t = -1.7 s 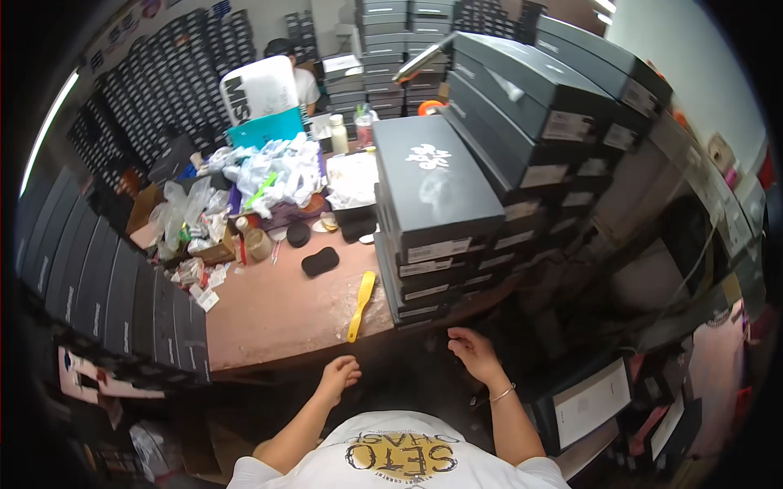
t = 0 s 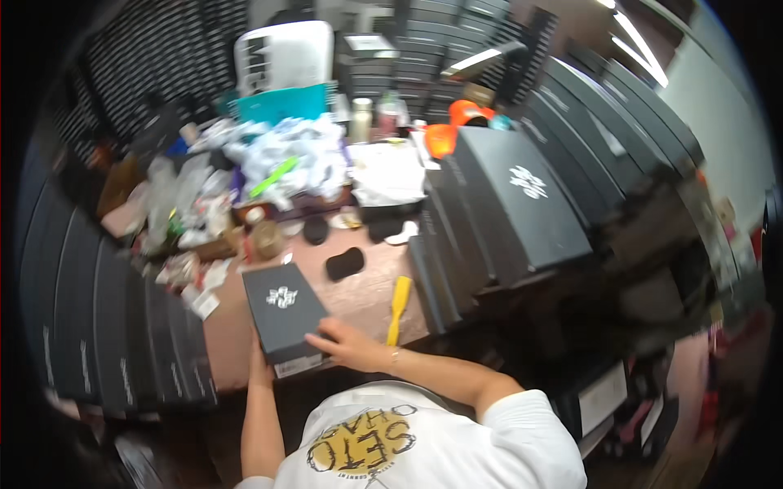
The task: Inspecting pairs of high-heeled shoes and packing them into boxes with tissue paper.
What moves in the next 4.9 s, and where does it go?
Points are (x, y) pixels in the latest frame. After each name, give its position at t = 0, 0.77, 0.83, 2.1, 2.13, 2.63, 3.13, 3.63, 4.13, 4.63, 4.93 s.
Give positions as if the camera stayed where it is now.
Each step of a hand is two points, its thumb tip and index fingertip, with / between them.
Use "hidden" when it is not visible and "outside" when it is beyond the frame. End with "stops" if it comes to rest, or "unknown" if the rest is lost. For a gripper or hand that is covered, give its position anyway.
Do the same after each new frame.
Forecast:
dark grey shoe box base: (295, 356) (297, 329) (296, 329) (303, 320) (301, 323) (299, 313) stops
dark grey shoe box lid with white inside: (285, 308) (297, 315) (295, 315) (303, 306) (303, 309) (235, 330) stops
gold high-heeled shoe: hidden hidden hidden hidden hidden (311, 300) (273, 305) (249, 336) (234, 315) stops
crumpled white tissue wad: hidden hidden hidden hidden hidden (270, 288) (270, 288) (270, 288) (280, 293) (282, 307) (250, 307)
left hand: (253, 325)/(272, 318) (284, 328)/(281, 324) (281, 326)/(279, 321) (274, 336)/(274, 331) (274, 337)/(269, 329) (290, 342)/(285, 328) (281, 317)/(298, 317) (257, 342)/(267, 341) (245, 329)/(231, 318) (285, 316)/(284, 305) (255, 314)/(259, 313)
right hand: (341, 360)/(318, 337) (525, 301)/(579, 243) (518, 302)/(557, 242) (332, 314)/(333, 319) (328, 311)/(329, 314) (320, 351)/(323, 346) (298, 333)/(295, 336) (334, 359)/(331, 352) (292, 310)/(292, 296) (314, 300)/(308, 308) (319, 287)/(316, 280)

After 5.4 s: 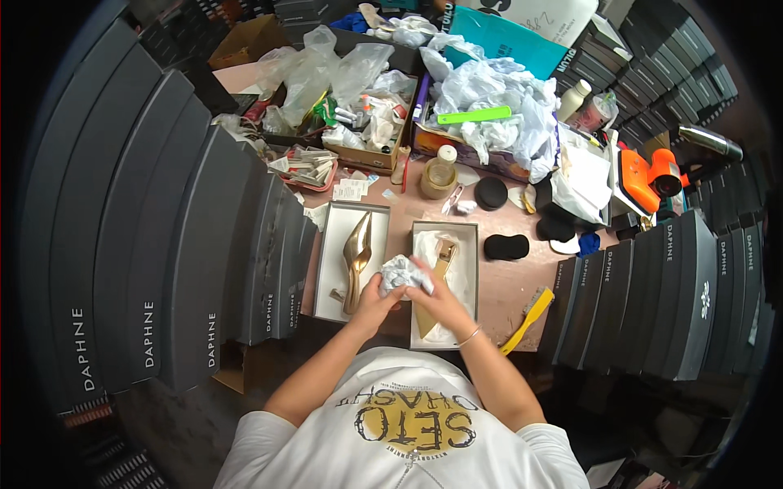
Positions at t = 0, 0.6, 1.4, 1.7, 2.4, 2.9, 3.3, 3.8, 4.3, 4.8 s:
gold high-heeled shoe: (356, 257) (356, 257) (355, 253) (370, 262) (385, 299) (367, 240) stops
gold high-heeled shoe: (433, 284) (433, 284) (433, 284) (433, 284) (433, 284) (434, 291) (454, 287) (441, 284) (438, 270) (438, 270)
crumpled white tissue wad: (404, 276) (407, 304) (423, 312) (395, 293) (384, 282) (370, 231) (371, 237) (371, 237) hidden hidden
left hand: (401, 286)/(397, 274) (401, 299)/(407, 279) (365, 286)/(337, 263) (368, 284)/(369, 273) (389, 321)/(393, 307) (362, 265)/(361, 246) (417, 311)/(426, 300) (408, 330)/(406, 329) (400, 308)/(402, 296) (408, 310)/(411, 297)
right hand: (410, 287)/(418, 253) (411, 316)/(409, 289) (427, 318)/(426, 301) (404, 301)/(397, 283) (390, 285)/(395, 267) (421, 310)/(445, 282) (445, 318)/(460, 288) (426, 317)/(431, 295) (462, 210)/(457, 200) (463, 140)/(472, 114)

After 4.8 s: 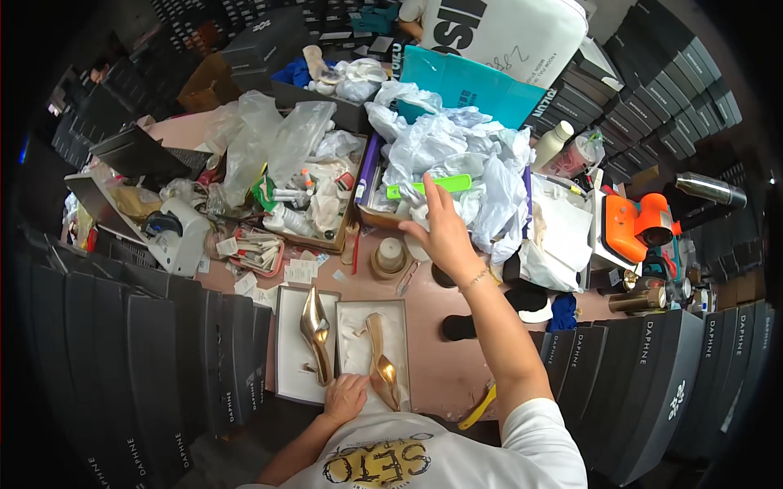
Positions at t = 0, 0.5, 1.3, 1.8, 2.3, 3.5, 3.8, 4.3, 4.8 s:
small white tissue piece: (403, 293) (385, 322) (415, 344) (407, 329) (372, 402) (423, 194) (413, 200) stops
large white tissue sheet: hidden (376, 289) (430, 284) (451, 277) (420, 350) (393, 376) (405, 362) (445, 351) (369, 370)
left hand: (365, 392)/(367, 380) (381, 298)/(388, 287) (405, 283)/(411, 279) (375, 279)/(376, 276) (389, 356)/(387, 356) (390, 205)/(388, 204) (385, 209)/(385, 209) (398, 347)/(400, 332) (370, 364)/(378, 358)
right hand: (409, 229)/(420, 195) (412, 330)/(404, 320) (451, 264)/(449, 263) (546, 274)/(532, 258) (451, 382)/(444, 352) (434, 422)/(423, 406) (432, 418)/(424, 404) (455, 401)/(458, 396) (369, 446)/(362, 439)

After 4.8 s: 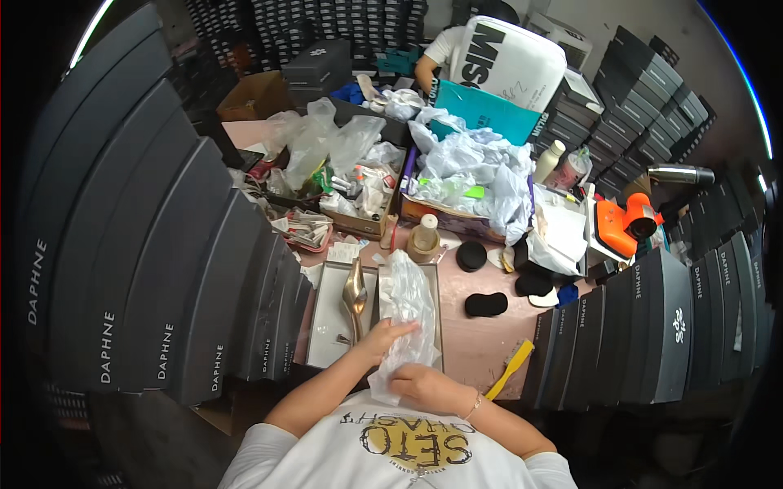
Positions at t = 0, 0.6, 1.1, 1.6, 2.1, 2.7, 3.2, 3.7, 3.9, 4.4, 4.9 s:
large white tissue sheet: (407, 320) (424, 311) (428, 300) (406, 309) (428, 314) (419, 305) (427, 314) (443, 311) (441, 308) (463, 325) (437, 345)
left hand: (407, 320)/(412, 318) (403, 300)/(411, 294) (413, 330)/(427, 320) (415, 326)/(423, 319) (413, 329)/(425, 328) (419, 331)/(427, 320) (401, 337)/(415, 317) (417, 322)/(426, 311) (409, 312)/(414, 298) (415, 338)/(420, 326) (413, 317)/(422, 295)
right hand: (404, 393)/(398, 386) (413, 359)/(422, 335) (443, 351)/(446, 342) (437, 362)/(446, 352) (456, 321)/(463, 326) (449, 317)/(449, 327) (458, 328)/(465, 307) (430, 364)/(454, 290) (420, 365)/(431, 315) (447, 320)/(448, 298) (443, 336)/(443, 312)

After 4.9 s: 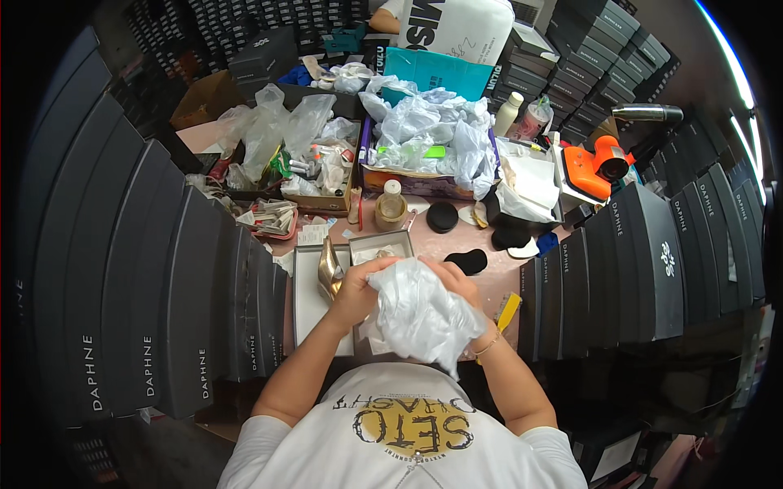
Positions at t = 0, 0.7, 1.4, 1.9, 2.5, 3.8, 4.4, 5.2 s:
gold high-heeled shoe: hidden (391, 266) (391, 266) (391, 266) (391, 266) (391, 266) (391, 266) (365, 368)
large white tissue sheet: (422, 311) (413, 312) (407, 325) (392, 327) (407, 319) (426, 323) (440, 372) (418, 343)
left hand: (393, 286)/(399, 261) (401, 302)/(408, 289) (400, 312)/(398, 285) (387, 297)/(397, 293) (399, 309)/(408, 298) (410, 328)/(416, 319) (386, 291)/(379, 285) (394, 343)/(397, 351)
right hand: (427, 300)/(423, 276) (430, 297)/(430, 278) (424, 305)/(417, 284) (428, 330)/(406, 310) (431, 324)/(419, 296) (426, 320)/(421, 304) (436, 377)/(441, 360) (420, 354)/(409, 344)

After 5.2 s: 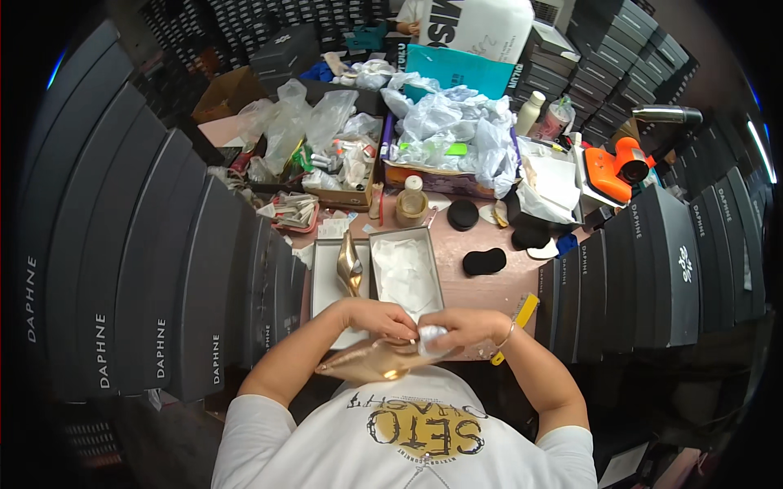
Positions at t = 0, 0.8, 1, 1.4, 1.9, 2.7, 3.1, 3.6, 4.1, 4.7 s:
gold high-heeled shoe: (349, 265) (349, 265) (349, 265) (349, 265) (349, 265) (342, 274) (389, 309) (372, 317) (397, 332) (414, 317)
gold high-heeled shoe: (377, 361) (426, 303) (433, 317) (441, 311) (413, 289) (463, 300) (437, 301) (417, 270) (400, 283) (400, 283)
large white tissue sheet: (432, 339) (429, 310) (431, 308) hidden hidden hidden hidden hidden hidden hidden
left hand: (408, 338)/(411, 347) (419, 301)/(431, 303) (432, 316)/(442, 315) (431, 311)/(444, 323) (399, 288)/(426, 303) (342, 286)/(350, 290) (391, 310)/(406, 360) (369, 335)/(384, 359) (390, 303)/(416, 304) (395, 297)/(414, 297)
right hand: (433, 350)/(423, 340) (424, 323)/(430, 298) (437, 319)/(436, 304) (434, 301)/(458, 257) (416, 279)/(426, 243) (461, 323)/(444, 310) (465, 318)/(413, 320) (417, 286)/(424, 271) (425, 297)/(423, 289) (492, 227)/(493, 223)

